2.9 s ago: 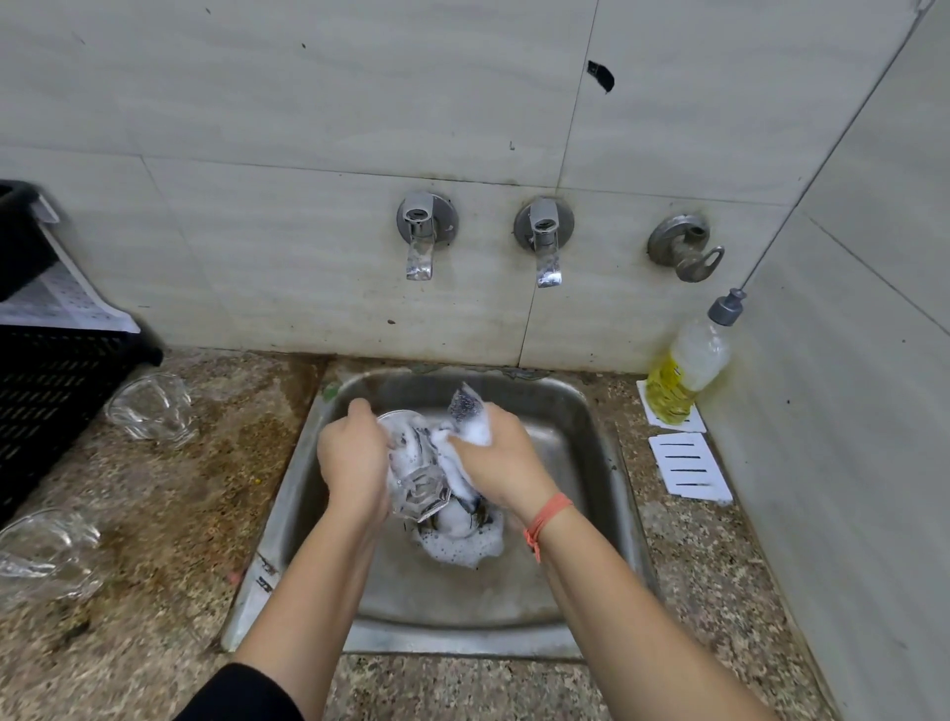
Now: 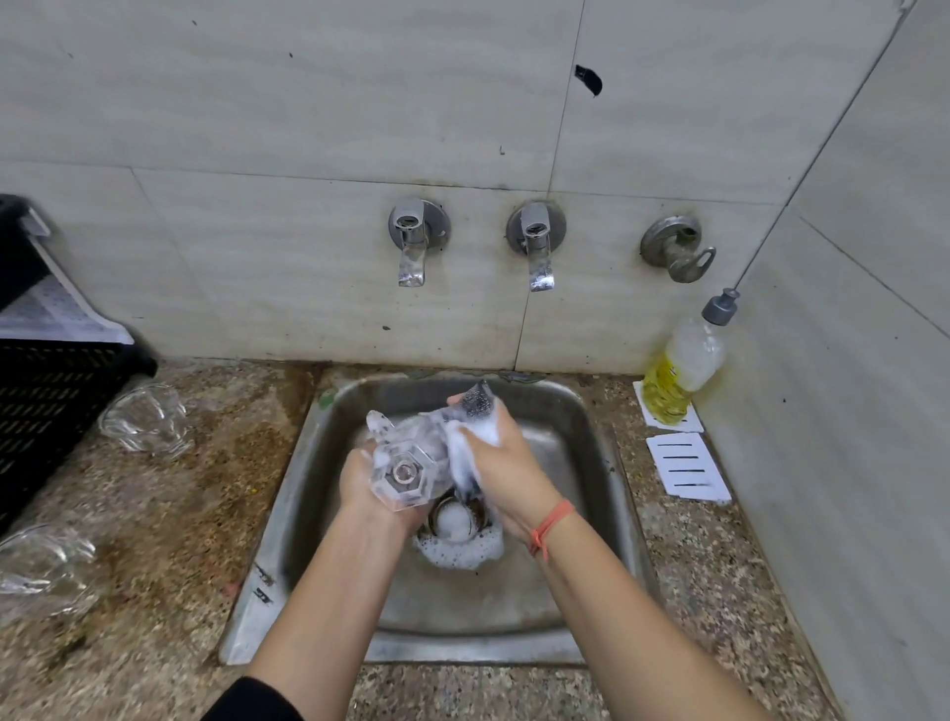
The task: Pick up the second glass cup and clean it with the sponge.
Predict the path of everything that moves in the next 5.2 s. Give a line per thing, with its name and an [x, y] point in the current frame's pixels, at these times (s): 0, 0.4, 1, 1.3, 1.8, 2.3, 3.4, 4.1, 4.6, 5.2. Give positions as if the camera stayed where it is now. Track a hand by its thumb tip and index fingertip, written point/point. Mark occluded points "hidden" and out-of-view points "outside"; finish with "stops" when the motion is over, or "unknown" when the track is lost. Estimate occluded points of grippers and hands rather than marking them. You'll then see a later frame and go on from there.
clear glass cup: hidden [422, 456] [435, 459] [440, 454] [440, 464] [439, 438] [409, 441] [448, 468] [421, 453] [422, 438]
dark soapy scrub sponge: [472, 428] [469, 413] [479, 418] [481, 406] [484, 410] [492, 404] [458, 442] [486, 421] [476, 475] [450, 452]
right hand: [447, 439]/[451, 410] [457, 420]/[464, 411] [456, 430]/[457, 415] [453, 410]/[469, 397] [459, 412]/[478, 376] [460, 398]/[491, 385] [457, 424]/[448, 443] [482, 385]/[471, 416] [445, 442]/[439, 453] [434, 426]/[432, 450]

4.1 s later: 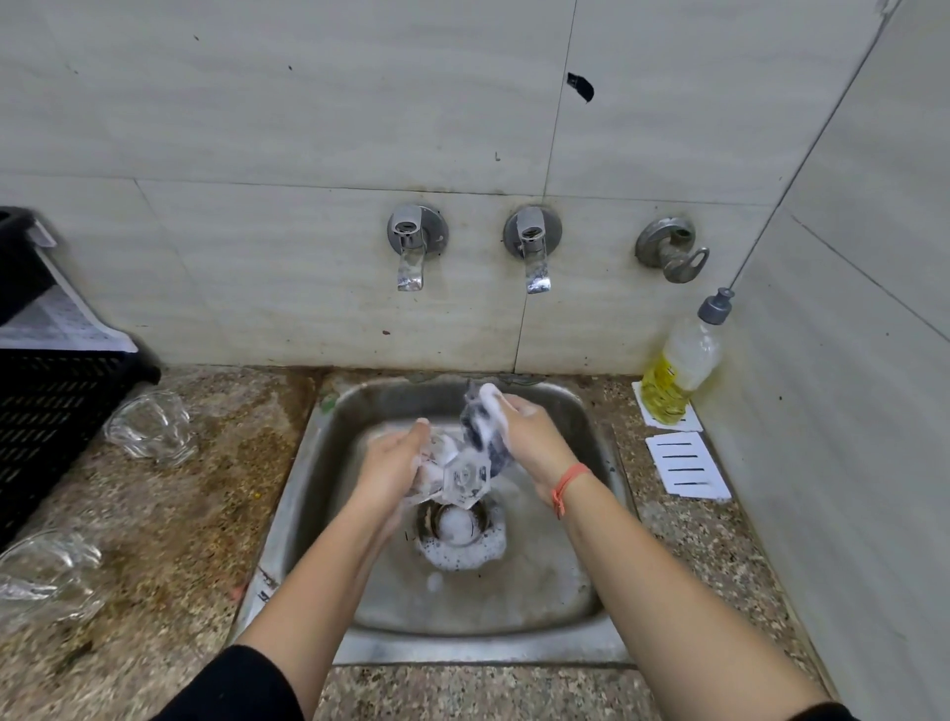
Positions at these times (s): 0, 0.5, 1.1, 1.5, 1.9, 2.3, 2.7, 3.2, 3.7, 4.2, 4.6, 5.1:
clear glass cup: [448, 470] [422, 455] [422, 441] [433, 441] [429, 434] [442, 419] [434, 406] [446, 426] [460, 428] [475, 459] [540, 466] [548, 434]
dark soapy scrub sponge: [485, 422] [477, 476] [450, 453] [460, 455] [452, 456] [460, 449] [460, 421] [482, 434] [495, 437] [549, 438] [702, 438] [694, 436]
left hand: [423, 420]/[430, 454] [434, 446]/[449, 450] [423, 404]/[427, 420] [427, 394]/[448, 412] [439, 391]/[442, 400] [435, 384]/[446, 388] [433, 366]/[467, 385] [460, 394]/[480, 391] [458, 382]/[462, 389] [447, 422]/[495, 444] [517, 433]/[550, 443] [526, 406]/[556, 417]
right hand: [481, 388]/[471, 418] [445, 444]/[439, 455] [434, 428]/[433, 452] [440, 411]/[422, 424] [442, 409]/[422, 426] [464, 390]/[423, 407] [432, 454]/[448, 436] [465, 405]/[449, 395] [480, 391]/[456, 409] [543, 438]/[553, 430] [704, 455]/[694, 437] [668, 454]/[686, 454]

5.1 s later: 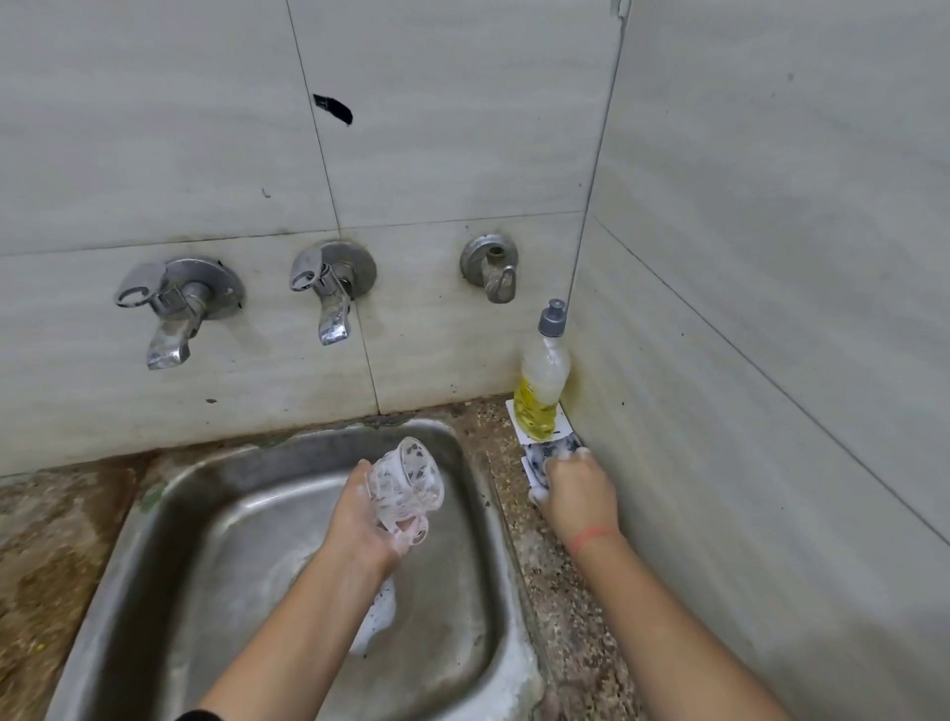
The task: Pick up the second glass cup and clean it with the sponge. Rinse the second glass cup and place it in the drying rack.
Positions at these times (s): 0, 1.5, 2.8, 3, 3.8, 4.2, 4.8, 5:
clear glass cup: [404, 485] [304, 426] [303, 452] [307, 450] [299, 447] [297, 455] [310, 451] [312, 452]
chrome tap lever handle: [307, 271] [331, 256] stops
left hand: [374, 459]/[411, 464] [288, 408]/[302, 401] [278, 425]/[312, 423] [280, 423]/[314, 421] [297, 428]/[307, 422] [294, 440]/[305, 432] [305, 438]/[314, 431] [307, 442]/[313, 440]
right hand: [536, 476]/[555, 471] [327, 264]/[347, 323] [320, 439]/[317, 449] [326, 421]/[327, 430] [320, 396]/[301, 415] [311, 432]/[312, 446] [314, 390]/[291, 390] [305, 384]/[294, 375]

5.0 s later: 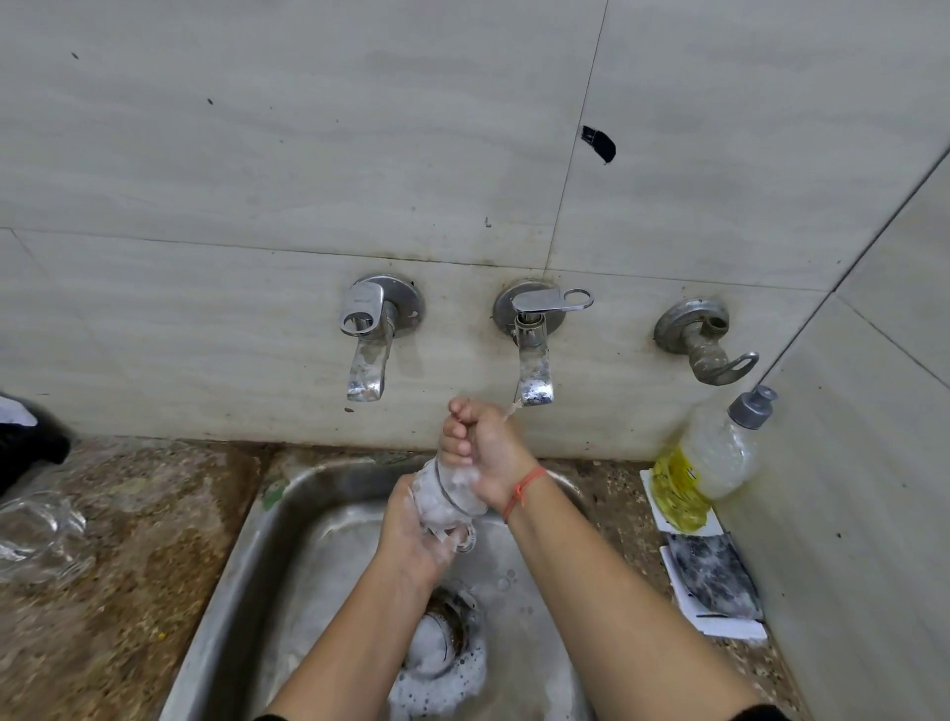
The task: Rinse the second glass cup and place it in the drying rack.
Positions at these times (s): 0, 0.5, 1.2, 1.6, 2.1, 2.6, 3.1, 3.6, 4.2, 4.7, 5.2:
clear glass cup: [447, 495] [432, 493] [448, 488] [452, 481] [442, 480] [447, 473] [464, 475] [454, 477] [453, 473] [446, 486] [455, 472]
left hand: [442, 482]/[451, 482] [435, 469]/[448, 471] [457, 468]/[471, 481] [456, 467]/[476, 469] [449, 448]/[477, 464] [458, 457]/[482, 458] [448, 449]/[479, 458] [448, 456]/[472, 453] [467, 452]/[482, 462] [446, 459]/[473, 467] [460, 454]/[481, 457]
right hand: [457, 421]/[453, 413] [441, 435]/[434, 466] [459, 523]/[460, 522] [461, 518]/[466, 517] [469, 508]/[467, 508] [456, 499]/[459, 502] [452, 486]/[452, 492] [458, 486]/[465, 503] [470, 511]/[462, 506] [476, 511]/[476, 512] [455, 498]/[461, 501]

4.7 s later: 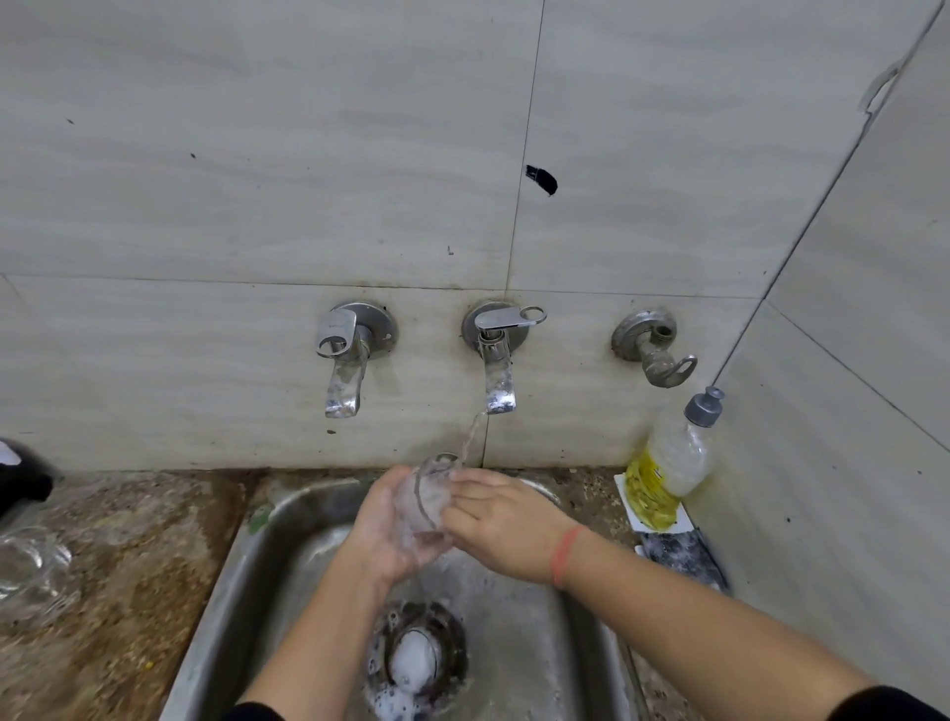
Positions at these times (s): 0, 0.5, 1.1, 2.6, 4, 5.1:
clear glass cup: [426, 498] [434, 484] [441, 485] [443, 477] [464, 480] [409, 498]
left hand: [425, 472]/[451, 478] [438, 466]/[458, 468] [418, 465]/[449, 468] [459, 469]/[479, 474] [443, 443]/[476, 454] [398, 472]/[429, 478]
right hand: [454, 520]/[455, 520] [432, 507]/[440, 511] [429, 517]/[433, 517] [452, 480]/[459, 491] [478, 477]/[478, 476] [473, 402]/[448, 437]

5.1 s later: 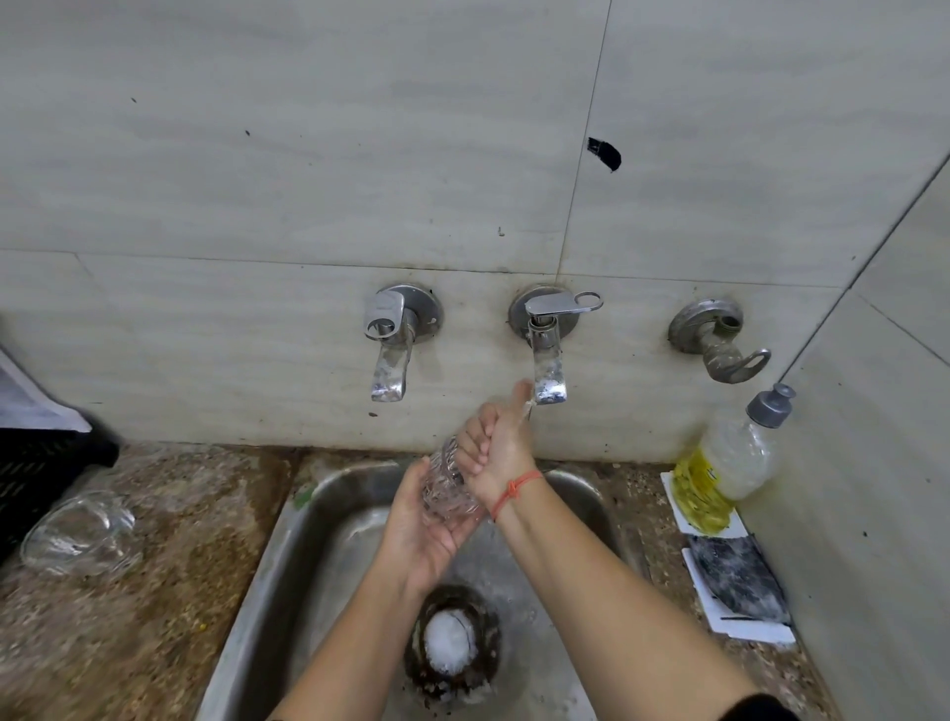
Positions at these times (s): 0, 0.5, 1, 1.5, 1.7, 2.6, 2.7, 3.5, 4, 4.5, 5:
clear glass cup: [450, 485] [471, 474] [472, 470] [475, 470] [480, 456] [472, 468] [473, 485] [477, 478] [501, 465] [556, 482] [497, 470]
left hand: [439, 458]/[469, 465] [465, 455]/[480, 457] [458, 449]/[482, 461] [460, 440]/[495, 460] [461, 438]/[498, 445] [466, 458]/[494, 461] [472, 460]/[502, 472] [485, 454]/[506, 459] [507, 464]/[531, 460] [557, 442]/[571, 443] [516, 487]/[508, 456]
right hand: [517, 391]/[491, 426] [510, 416]/[511, 415] [467, 511]/[461, 503] [497, 499]/[493, 499] [469, 467]/[464, 475] [473, 511]/[468, 502] [500, 514]/[490, 505] [505, 503]/[496, 503] [514, 464]/[516, 479] [568, 486]/[562, 479] [522, 479]/[496, 469]

